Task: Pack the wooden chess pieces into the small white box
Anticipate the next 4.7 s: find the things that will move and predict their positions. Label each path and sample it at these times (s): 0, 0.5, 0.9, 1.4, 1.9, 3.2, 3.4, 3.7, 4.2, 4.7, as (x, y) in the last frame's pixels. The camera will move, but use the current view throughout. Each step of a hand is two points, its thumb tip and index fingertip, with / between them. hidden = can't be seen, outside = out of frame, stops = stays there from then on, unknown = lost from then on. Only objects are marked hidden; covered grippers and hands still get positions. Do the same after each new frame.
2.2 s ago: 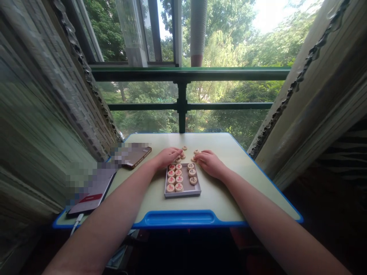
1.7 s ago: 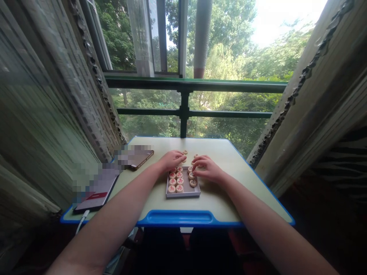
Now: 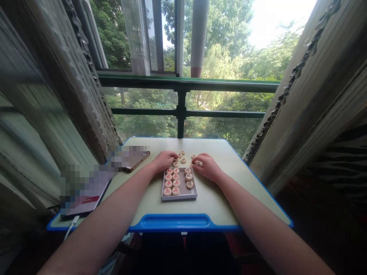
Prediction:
round wooden chess piece: (194, 162) (189, 181) stops
left hand: (175, 158)/(179, 158) (178, 157)/(179, 159) (177, 158)/(178, 160) (177, 158)/(178, 160) (174, 159)/(178, 160) (177, 161)/(181, 162) (178, 161)/(182, 163) (180, 160)/(183, 161) (190, 159)/(189, 161) (191, 159)/(191, 160)
right hand: (194, 165)/(192, 163) (189, 188)/(187, 182) (189, 188)/(186, 182) (190, 188)/(187, 184) (190, 187)/(188, 183) (195, 162)/(197, 159) (196, 163)/(197, 161) (197, 160)/(197, 158) (193, 163)/(190, 156) (191, 163)/(190, 160)

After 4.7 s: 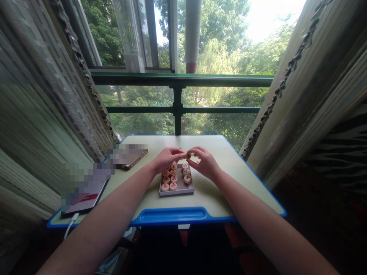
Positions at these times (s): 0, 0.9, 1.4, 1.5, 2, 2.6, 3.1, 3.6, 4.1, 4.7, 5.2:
round wooden chess piece: (188, 156) (187, 182) (187, 184) stops
left hand: (187, 155)/(187, 156) (182, 158)/(182, 160) (182, 156)/(181, 158) (181, 155)/(181, 158) (181, 155)/(180, 157) (179, 153)/(177, 157) (166, 164)/(165, 166) (166, 154)/(163, 159) (172, 148)/(174, 159) stops
right hand: (188, 159)/(187, 155) (191, 188)/(187, 183) (191, 189)/(185, 185) (191, 189)/(185, 185) (188, 192)/(183, 190) (190, 182)/(185, 184) (196, 183)/(194, 184) (201, 159)/(197, 157) (194, 165)/(192, 163) (195, 161)/(193, 158) (196, 163)/(195, 160)

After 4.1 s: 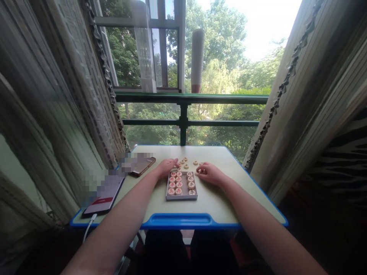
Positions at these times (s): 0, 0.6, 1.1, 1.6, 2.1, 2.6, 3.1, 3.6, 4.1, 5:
left hand: (178, 158)/(179, 167) (177, 158)/(179, 166) (178, 158)/(178, 165) (177, 158)/(178, 165) (179, 160)/(179, 167) (178, 159)/(179, 166) (177, 158)/(178, 165) (179, 160)/(179, 166) (177, 158)/(178, 164) (181, 159)/(183, 161)
right hand: (198, 174)/(196, 172) (199, 170)/(196, 167) (200, 172)/(199, 169) (200, 171)/(198, 167) (201, 170)/(198, 168) (197, 173)/(194, 170) (200, 172)/(194, 168) (199, 173)/(194, 167) (202, 168)/(197, 164) (201, 164)/(198, 163)

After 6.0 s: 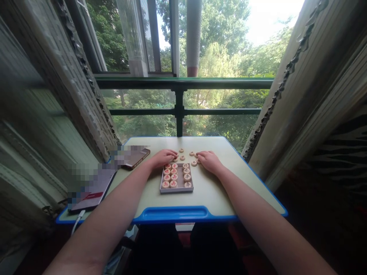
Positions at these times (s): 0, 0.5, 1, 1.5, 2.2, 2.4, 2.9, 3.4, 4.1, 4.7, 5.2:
round wooden chess piece: (199, 156) (201, 157) (195, 157) (190, 159) (188, 159) (188, 177) (188, 179) (187, 180) (188, 183) stops
left hand: (174, 157)/(179, 158) (171, 148)/(171, 155) (173, 149)/(172, 151) (191, 163)/(191, 158) (188, 165)/(186, 159) (184, 160)/(180, 162) (185, 160)/(178, 164) (184, 158)/(176, 163) (165, 156)/(171, 155) (167, 153)/(172, 152) (169, 153)/(169, 153)
right hand: (199, 155)/(195, 155) (202, 156)/(201, 156) (196, 154)/(197, 153) (191, 158)/(199, 156) (189, 164)/(189, 159) (191, 179)/(188, 175) (192, 187)/(186, 181) (187, 183)/(184, 183) (191, 169)/(187, 171) (192, 164)/(188, 165) (193, 162)/(190, 164)

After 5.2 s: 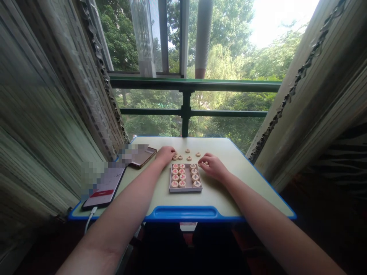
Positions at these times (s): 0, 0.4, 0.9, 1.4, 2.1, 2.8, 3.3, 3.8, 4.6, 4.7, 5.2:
round wooden chess piece: (174, 155) (184, 152) (190, 163) (190, 165) (189, 165) (188, 167) (188, 169) stops
left hand: (176, 153)/(175, 153) (184, 152)/(183, 150) (190, 163)/(189, 161) (190, 166)/(190, 163) (189, 167)/(188, 163) (190, 168)/(188, 165) (188, 167)/(188, 166) (185, 165)/(189, 169) (179, 161)/(183, 163) (176, 162)/(179, 163) (175, 166)/(175, 165)
right hand: (200, 163)/(198, 164) (201, 161)/(198, 162) (195, 163)/(191, 161) (193, 165)/(188, 162) (192, 167)/(188, 163) (192, 168)/(188, 164) (193, 166)/(190, 165) (196, 161)/(192, 160) (195, 162)/(192, 161) stops

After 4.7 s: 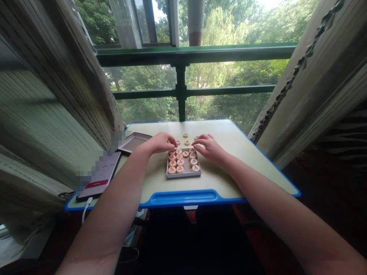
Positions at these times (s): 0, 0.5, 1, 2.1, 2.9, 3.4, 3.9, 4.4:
round wooden chess piece: hidden (172, 142) (172, 142) (172, 142) (172, 142) (173, 141) (173, 141) (184, 136)
round wooden chess piece: hidden hidden hidden (197, 139) (196, 139) (195, 139) (192, 139) (188, 134)
left hand: (172, 147)/(177, 148) (172, 151)/(173, 151) (173, 150)/(173, 148) (169, 142)/(174, 142) (175, 139)/(177, 135) (179, 140)/(182, 141) (176, 142)/(177, 135) (183, 138)/(184, 132)
right hand: (194, 145)/(191, 145) (194, 146)/(192, 147) (195, 146)/(193, 147) (200, 142)/(197, 139) (191, 139)/(187, 141) (196, 140)/(192, 141) (194, 140)/(190, 141) (192, 139)/(188, 135)

